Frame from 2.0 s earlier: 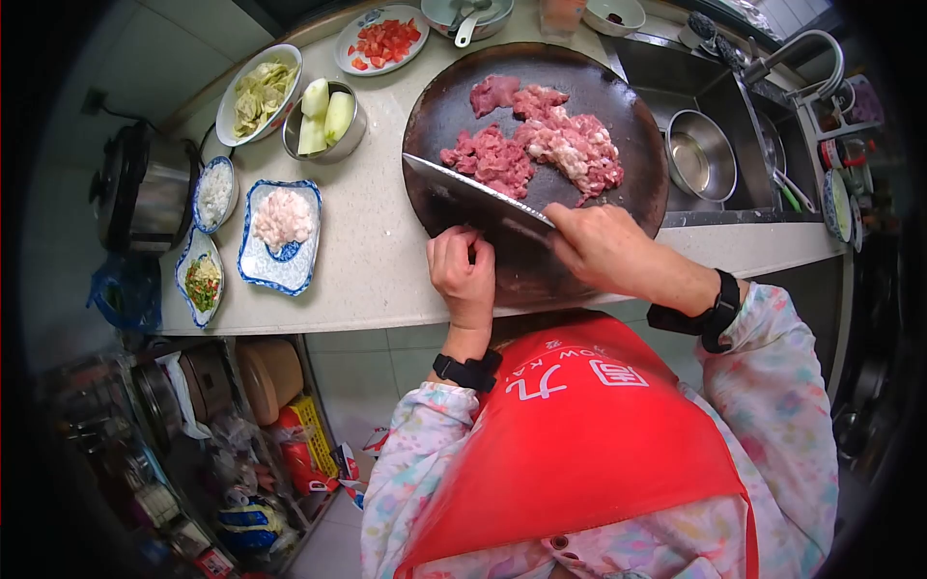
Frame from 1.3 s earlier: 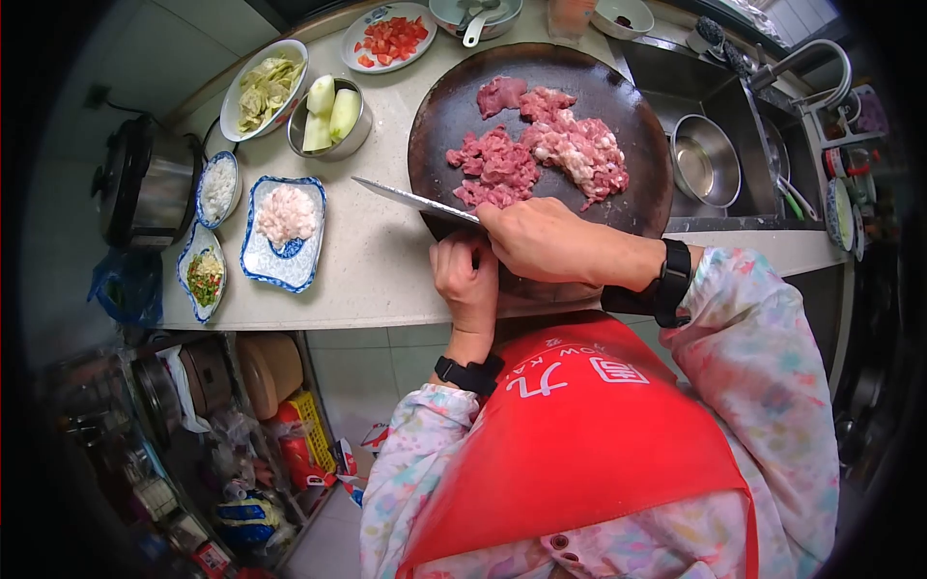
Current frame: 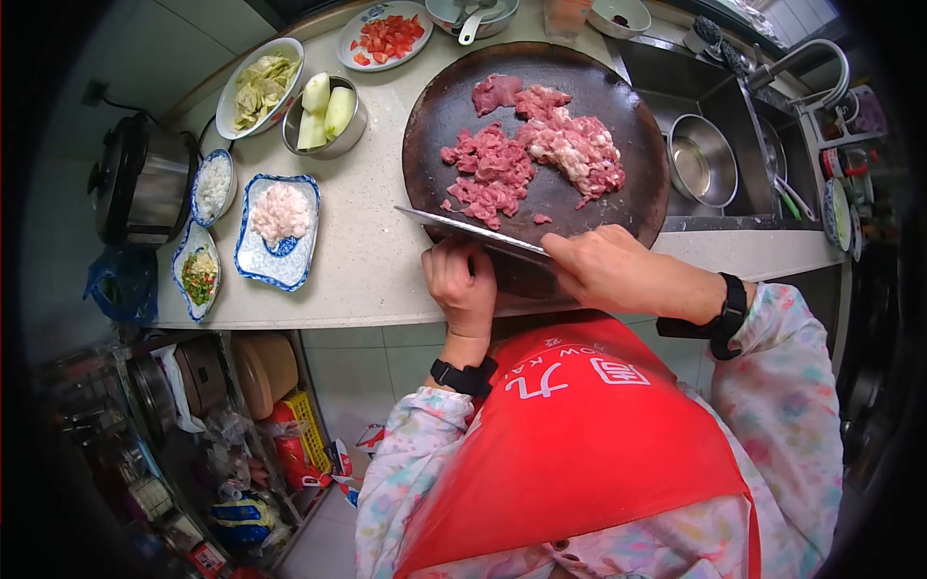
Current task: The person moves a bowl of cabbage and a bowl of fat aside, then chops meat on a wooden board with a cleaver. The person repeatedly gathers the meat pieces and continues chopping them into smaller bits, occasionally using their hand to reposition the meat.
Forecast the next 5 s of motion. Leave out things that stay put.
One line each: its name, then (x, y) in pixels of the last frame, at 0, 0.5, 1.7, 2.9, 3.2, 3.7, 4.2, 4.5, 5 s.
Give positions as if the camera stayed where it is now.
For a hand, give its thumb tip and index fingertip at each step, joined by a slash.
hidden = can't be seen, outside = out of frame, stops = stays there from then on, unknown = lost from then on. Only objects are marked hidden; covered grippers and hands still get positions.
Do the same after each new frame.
steel cleaver: (481, 236) (436, 203) (553, 143) (559, 197) (503, 199) (464, 145) (573, 172) (568, 160) (546, 183)
slab of lean meat: (495, 94) (495, 94) (495, 94) (456, 101) (389, 141) (499, 226) (506, 221) (506, 221) (514, 225)
pile of diced lean meat: (488, 172) (488, 172) (516, 168) (498, 159) (498, 159) (492, 127) (502, 132) (491, 113) (473, 125)
left hand: (470, 248)/(472, 244) (444, 227)/(437, 221) (460, 165)/(462, 151) (443, 98)/(438, 90) (379, 140)/(380, 129) (485, 220)/(490, 205) (501, 145)/(494, 114) (494, 117)/(472, 89) (502, 224)/(489, 217)
right hand: (563, 270)/(564, 258) (508, 237)/(515, 225) (603, 209)/(607, 206) (603, 268)/(605, 253) (584, 228)/(588, 222) (538, 178)/(544, 172) (615, 226)/(624, 231) (611, 221)/(619, 224) (597, 239)/(607, 238)

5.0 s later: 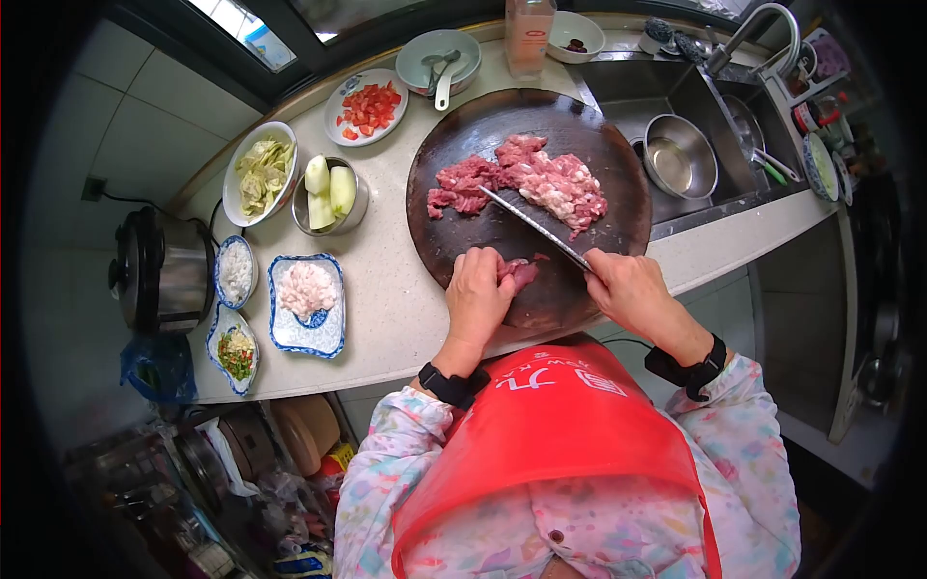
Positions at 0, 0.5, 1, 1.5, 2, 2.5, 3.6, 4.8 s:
steel cleaver: (537, 232) (547, 223) (483, 262) (443, 240) (517, 254) (572, 217) (495, 267) (504, 262)
slab of lean meat: (517, 274) (492, 263) (496, 258) (485, 253) (427, 256) (519, 230) (486, 252) (487, 248)
left hand: (507, 272)/(494, 268) (467, 264)/(460, 260) (480, 273)/(478, 268) (485, 276)/(482, 273) (433, 250)/(431, 246) (516, 228)/(511, 220) (503, 260)/(491, 253) (499, 260)/(489, 250)
right hand: (589, 271)/(597, 268) (596, 268)/(601, 261) (540, 308)/(540, 295) (504, 288)/(499, 270) (571, 307)/(563, 289) (626, 260)/(615, 241) (576, 283)/(562, 268) (584, 287)/(571, 271)

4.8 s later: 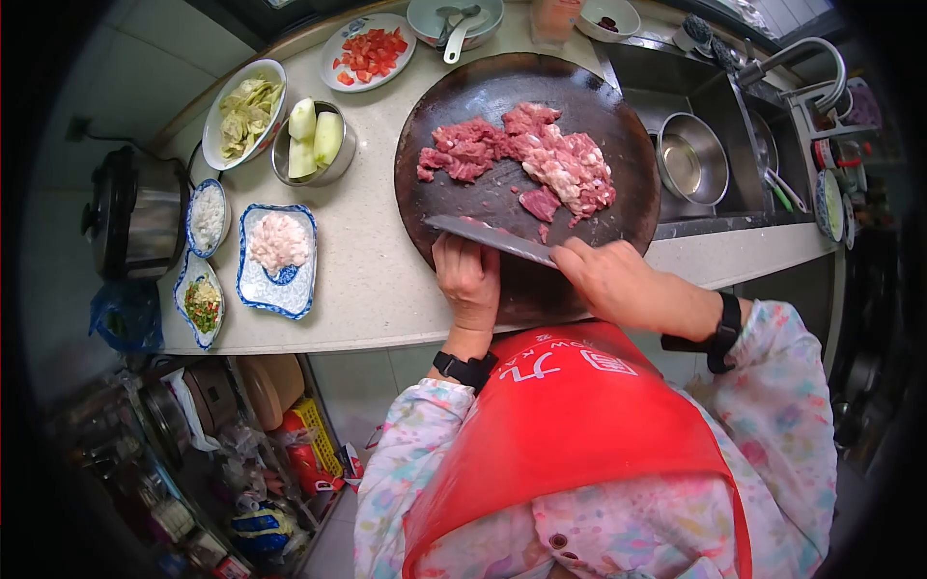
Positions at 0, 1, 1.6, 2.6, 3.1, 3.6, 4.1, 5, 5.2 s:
steel cleaver: (495, 240) (448, 232) (491, 244) (449, 206) (437, 235) (488, 239) (450, 197) (428, 240) (442, 216)
slab of lean meat: (479, 223) (465, 216) (485, 227) (481, 231) (464, 221) (479, 229) (481, 245) (452, 219) (460, 210)
left hand: (490, 237)/(481, 224) (488, 234)/(474, 216) (487, 238)/(473, 223) (491, 236)/(481, 233) (486, 237)/(477, 226) (484, 240)/(477, 229) (477, 255)/(478, 241) (482, 247)/(471, 230) (476, 242)/(471, 231)
right hand: (580, 282)/(568, 262) (533, 268)/(519, 247) (579, 280)/(565, 260) (531, 235)/(522, 223) (526, 256)/(513, 242) (571, 264)/(555, 247) (514, 225)/(506, 218) (514, 267)/(483, 236) (525, 252)/(495, 226)

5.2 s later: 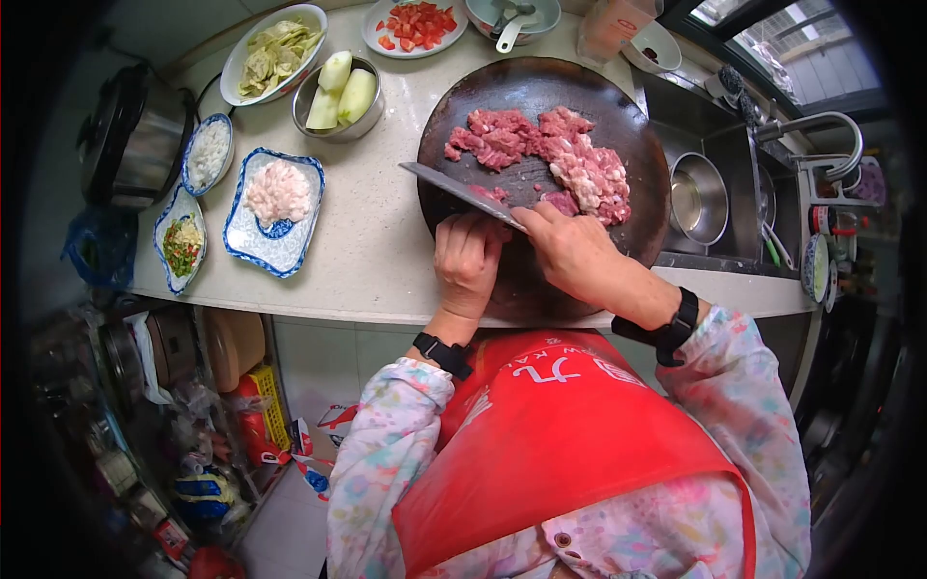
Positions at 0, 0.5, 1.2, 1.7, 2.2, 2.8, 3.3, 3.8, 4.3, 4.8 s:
steel cleaver: (468, 197) (449, 220) (428, 212) (486, 226) (482, 168) (519, 248) (495, 240) (450, 213) (495, 234) (513, 242)
slab of lean meat: (484, 195) (478, 207) (463, 202) (505, 216) (494, 229) (495, 221) (500, 223) (475, 210) (502, 224) (508, 230)
right hand: (543, 249)/(520, 218) (535, 259)/(509, 230) (519, 245)/(490, 216) (565, 264)/(537, 234) (532, 221)/(526, 204) (597, 285)/(575, 251) (579, 280)/(555, 251) (536, 246)/(517, 225) (576, 277)/(558, 252) (593, 290)/(572, 257)

